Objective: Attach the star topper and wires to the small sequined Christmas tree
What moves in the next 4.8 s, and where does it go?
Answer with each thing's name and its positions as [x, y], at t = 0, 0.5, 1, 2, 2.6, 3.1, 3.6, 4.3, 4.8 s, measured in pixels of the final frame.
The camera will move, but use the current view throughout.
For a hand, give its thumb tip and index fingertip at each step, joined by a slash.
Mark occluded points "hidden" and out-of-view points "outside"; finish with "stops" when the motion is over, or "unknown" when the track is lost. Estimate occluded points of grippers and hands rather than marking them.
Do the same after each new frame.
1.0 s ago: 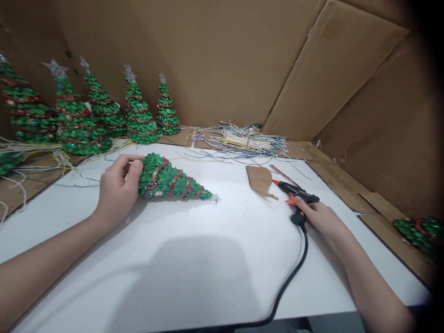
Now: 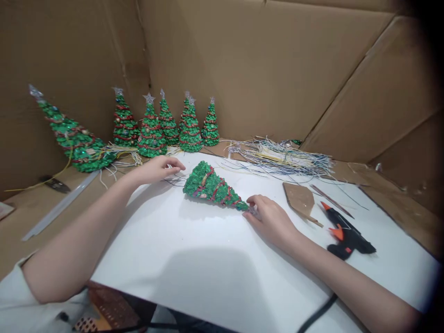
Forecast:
small green sequined Christmas tree with wires: [211, 189] [212, 190] [213, 190] [214, 189] [214, 189] [209, 185] [204, 187] stops
left hand: [183, 170]/[185, 171] [182, 187]/[184, 183] [185, 188]/[182, 189] [172, 158]/[165, 169] [166, 143]/[192, 159] [193, 164]/[194, 154] [196, 159]/[197, 159] [191, 165]/[192, 164] [191, 159]/[190, 155]

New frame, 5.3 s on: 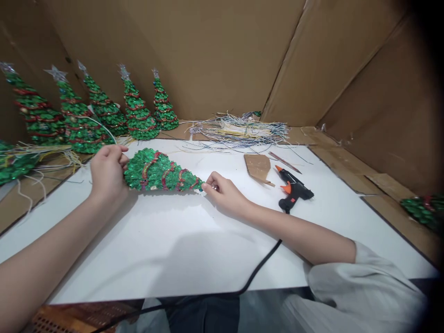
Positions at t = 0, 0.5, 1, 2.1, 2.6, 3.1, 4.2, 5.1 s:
small green sequined Christmas tree with wires: [158, 174] [175, 165] [203, 168] [201, 176] [201, 176] [201, 176] [204, 180] [204, 179]
long reddish metal tweezers: [286, 163] [286, 163] hidden [280, 159] [307, 118] [365, 87] [249, 139] [245, 134]
left hand: [128, 152]/[127, 151] [131, 147]/[135, 153] [171, 173]/[150, 141] unknown
right hand: [204, 186]/[209, 189] [214, 142]/[219, 145] [213, 117]/[213, 104] [282, 163]/[285, 161] [302, 135]/[301, 135] [309, 97]/[299, 97] [230, 146]/[212, 147] [230, 137]/[216, 137]

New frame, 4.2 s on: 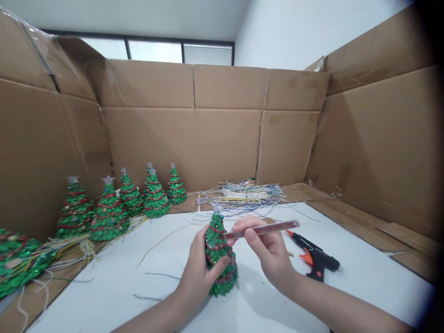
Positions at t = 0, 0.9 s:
long reddish metal tweezers: [262, 229] [256, 221]
right hand: [247, 228]/[234, 230] [245, 218]/[234, 220]

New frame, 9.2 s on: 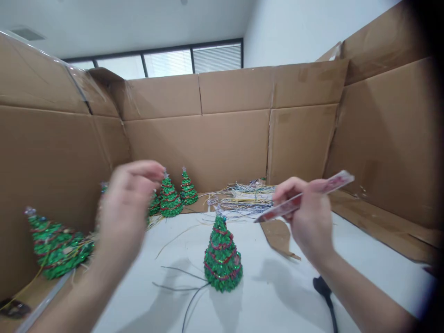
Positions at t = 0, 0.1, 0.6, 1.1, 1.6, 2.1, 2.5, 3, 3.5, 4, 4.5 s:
long reddish metal tweezers: [304, 197] [272, 214] [258, 230] [251, 218] [259, 215] [236, 222] [237, 228] [241, 221] [259, 234] [255, 247] [254, 233]
left hand: [177, 199]/[177, 182] [198, 214]/[194, 196] [225, 257]/[216, 228] [226, 258]/[217, 229] [225, 256]/[215, 228] [214, 228]/[225, 228] [221, 227]/[226, 226] [195, 206]/[197, 208] [202, 210]/[207, 203] [232, 247]/[227, 223] [232, 243]/[226, 227]
right hand: [312, 180]/[274, 204] [282, 197]/[259, 213] [244, 225]/[238, 230] [246, 207]/[238, 220] [257, 201]/[247, 216] [227, 219]/[225, 222] [221, 246]/[221, 221] [227, 228]/[229, 214] [261, 241]/[237, 233] [242, 260]/[229, 239] [241, 237]/[234, 236]

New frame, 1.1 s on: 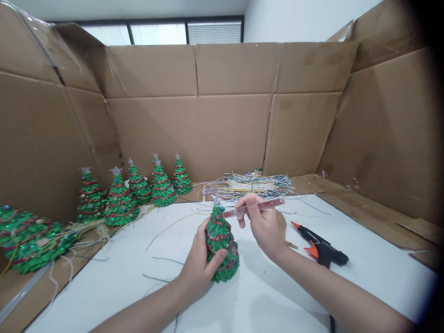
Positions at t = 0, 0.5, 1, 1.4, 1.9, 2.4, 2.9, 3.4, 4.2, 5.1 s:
long reddish metal tweezers: [253, 207] [262, 204] [235, 212] [235, 218] [240, 211] [264, 224] [259, 239] [258, 224] [256, 255] [255, 207]
left hand: [223, 249]/[213, 219] [221, 247]/[211, 218] [211, 218]/[223, 218] [219, 217]/[224, 216] [189, 194]/[192, 197] [197, 199]/[202, 192] [230, 238]/[225, 213] [230, 234]/[224, 217] stops
right hand: [248, 195]/[238, 209] [261, 188]/[249, 206] [226, 208]/[223, 212] [218, 238]/[218, 210] [225, 218]/[227, 204] [269, 233]/[237, 223] [245, 254]/[228, 230] [245, 228]/[234, 226] [227, 250]/[228, 241] [240, 194]/[234, 210]

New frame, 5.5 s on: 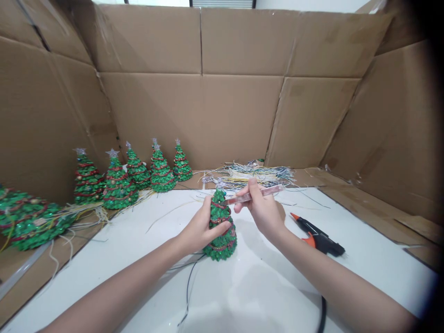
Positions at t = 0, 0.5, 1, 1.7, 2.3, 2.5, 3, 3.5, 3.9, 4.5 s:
long reddish metal tweezers: [255, 194] [261, 196] [265, 231] [262, 214] [259, 199] [259, 198] [258, 201] [249, 203] [247, 203] [270, 203]
left hand: [229, 222]/[223, 205] [230, 222]/[224, 203] [229, 222]/[223, 205] [229, 221]/[223, 208] [230, 221]/[224, 203] [229, 221]/[224, 204] [230, 222]/[224, 204] [230, 222]/[225, 204] [231, 222]/[226, 206] [217, 213]/[216, 200]
right hand: [252, 177]/[239, 195] [256, 182]/[240, 198] [242, 227]/[233, 220] [239, 202]/[233, 214] [246, 183]/[236, 200] [247, 182]/[237, 199] [250, 182]/[240, 199] [246, 181]/[239, 197] [245, 178]/[241, 200] [264, 185]/[246, 203]

